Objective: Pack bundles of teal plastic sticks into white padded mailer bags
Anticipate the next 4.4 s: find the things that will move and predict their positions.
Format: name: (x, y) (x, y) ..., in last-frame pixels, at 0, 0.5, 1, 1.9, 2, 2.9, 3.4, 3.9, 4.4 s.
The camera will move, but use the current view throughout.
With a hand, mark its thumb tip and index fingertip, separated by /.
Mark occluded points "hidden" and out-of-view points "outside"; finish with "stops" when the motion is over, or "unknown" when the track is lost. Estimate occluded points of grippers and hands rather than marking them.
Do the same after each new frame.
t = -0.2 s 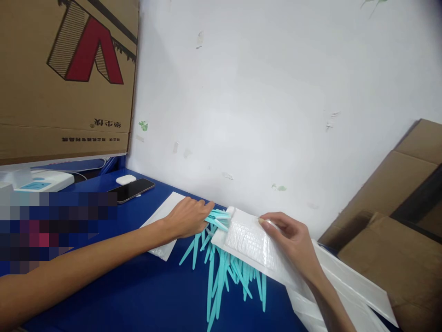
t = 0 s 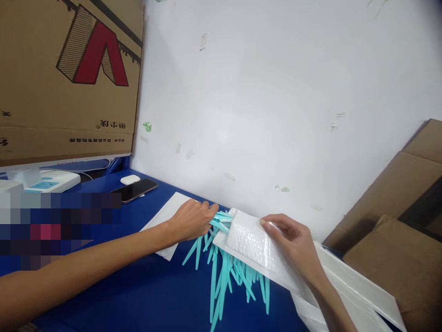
white padded mailer bag: (267, 250) (259, 250) (265, 243) (280, 284) (279, 288) (264, 236) (263, 235) (264, 235) (268, 235)
left hand: (203, 219)/(207, 216) (209, 232)/(221, 216) (231, 210)/(239, 203) (267, 212)/(254, 212) (267, 214)/(255, 216) (271, 172)/(276, 166) (272, 177)/(262, 188) (274, 185)/(261, 194) (277, 191)/(279, 190)
right hand: (264, 223)/(261, 222) (254, 228)/(252, 222) (265, 219)/(263, 215) (270, 236)/(250, 233) (267, 236)/(247, 231) (281, 213)/(264, 202) (280, 213)/(266, 201) (282, 213)/(267, 201) (286, 213)/(273, 199)

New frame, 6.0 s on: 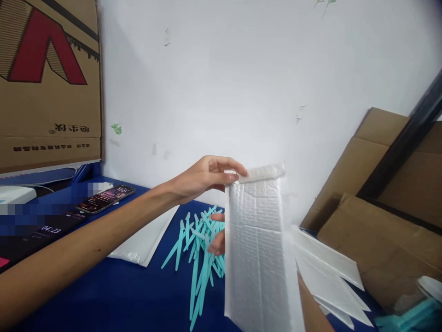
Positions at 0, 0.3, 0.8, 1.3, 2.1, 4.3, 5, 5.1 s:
white padded mailer bag: (260, 251) (249, 244) (231, 240) (211, 221) (146, 221) (160, 212) (156, 208) (156, 208)
left hand: (244, 180)/(249, 180) (236, 173)/(241, 184) (237, 177)/(222, 193) (232, 166)/(223, 179) (167, 185)/(171, 193) (187, 192)/(177, 185) (202, 230)/(184, 231) (202, 230)/(186, 226)
right hand: (253, 224)/(230, 218) (246, 213)/(235, 210) (234, 213)/(233, 207) (255, 208)/(243, 204) (243, 209)/(233, 210) (238, 215)/(233, 216) (239, 219)/(242, 231) (237, 220)/(241, 233)

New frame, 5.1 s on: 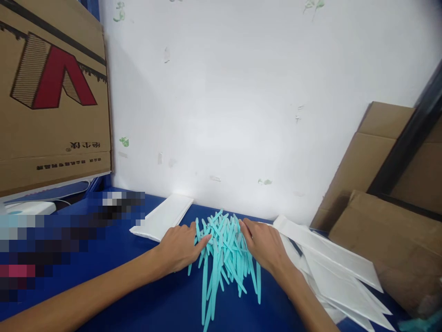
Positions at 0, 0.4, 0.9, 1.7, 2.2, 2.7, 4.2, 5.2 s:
bundle of teal plastic sticks: hidden hidden hidden (197, 246) (194, 239) (188, 234) (216, 243) (192, 227)
left hand: (209, 234)/(194, 231) (210, 243)/(197, 231) (208, 242)/(197, 231) (201, 244)/(195, 236) (196, 238)/(192, 235) (190, 234)/(186, 234) (216, 252)/(219, 242) (206, 221)/(199, 234)
right hand: (242, 223)/(247, 235) (237, 227)/(243, 241) (234, 230)/(239, 244) (212, 254)/(207, 244) (220, 245)/(216, 240) (220, 245)/(216, 241) (224, 230)/(229, 214) (231, 232)/(223, 217)

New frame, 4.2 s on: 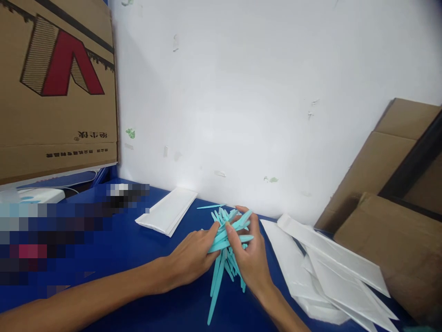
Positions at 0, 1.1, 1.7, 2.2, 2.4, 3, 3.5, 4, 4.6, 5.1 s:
bundle of teal plastic sticks: (221, 238) (196, 221) (212, 233) (214, 237) (213, 237) (213, 238) (213, 238) (214, 238) (213, 237) (214, 232)
left hand: (220, 246)/(223, 236) (211, 215)/(204, 228) (214, 234)/(217, 249) (218, 235)/(213, 255) (216, 235)/(213, 255) (215, 237)/(212, 258) (216, 238)/(214, 251) (215, 235)/(215, 246) (214, 237)/(215, 248) (220, 240)/(215, 246)
right hand: (229, 225)/(234, 209) (237, 228)/(229, 212) (223, 226)/(220, 224) (223, 227)/(221, 236) (223, 227)/(218, 232) (222, 227)/(220, 229) (223, 228)/(222, 234) (225, 228)/(225, 236) (225, 228)/(224, 239) (248, 213)/(239, 210)

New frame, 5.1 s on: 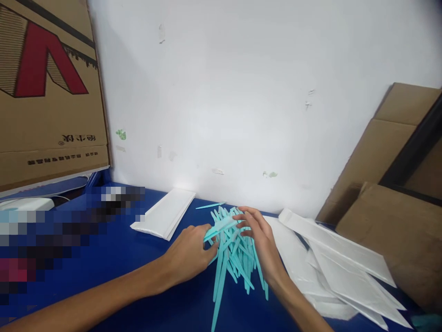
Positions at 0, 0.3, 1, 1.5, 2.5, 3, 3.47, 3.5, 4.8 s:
bundle of teal plastic sticks: (213, 233) (214, 241) (209, 228) (210, 235) (209, 233) (205, 229) stops
white padded mailer bag: (336, 245) (336, 245) (336, 245) (336, 245) (336, 245) (333, 243) (331, 235) (331, 233) (249, 227)
left hand: (221, 241)/(216, 248) (210, 256)/(209, 260) (215, 233)/(212, 240) (222, 236)/(211, 243) (224, 235)/(218, 247) (220, 232)/(206, 243) (217, 232)/(208, 239) (217, 232)/(208, 239) (206, 233)/(207, 225)
right hand: (249, 212)/(239, 209) (242, 216)/(235, 215) (240, 218)/(234, 215) (236, 220)/(236, 207) (232, 241)/(226, 210) (292, 220)/(298, 209) (302, 225)/(311, 208) (302, 225)/(311, 208) (246, 232)/(231, 211)

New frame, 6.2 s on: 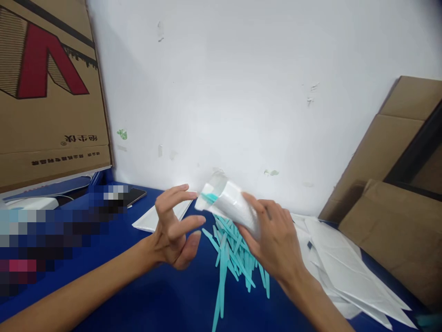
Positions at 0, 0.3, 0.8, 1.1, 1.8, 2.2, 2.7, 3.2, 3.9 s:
white padded mailer bag: (243, 211) (266, 193) (219, 215) (205, 245) (201, 276) (202, 276) (190, 285) (197, 284) (182, 245)
right hand: (242, 220)/(245, 194) (259, 209)/(280, 181) (224, 241)/(239, 204) (248, 226)/(254, 193) (251, 214)/(241, 217) (257, 210)/(245, 222) (244, 231)/(237, 218) (237, 229)/(235, 224) (256, 210)/(252, 199)

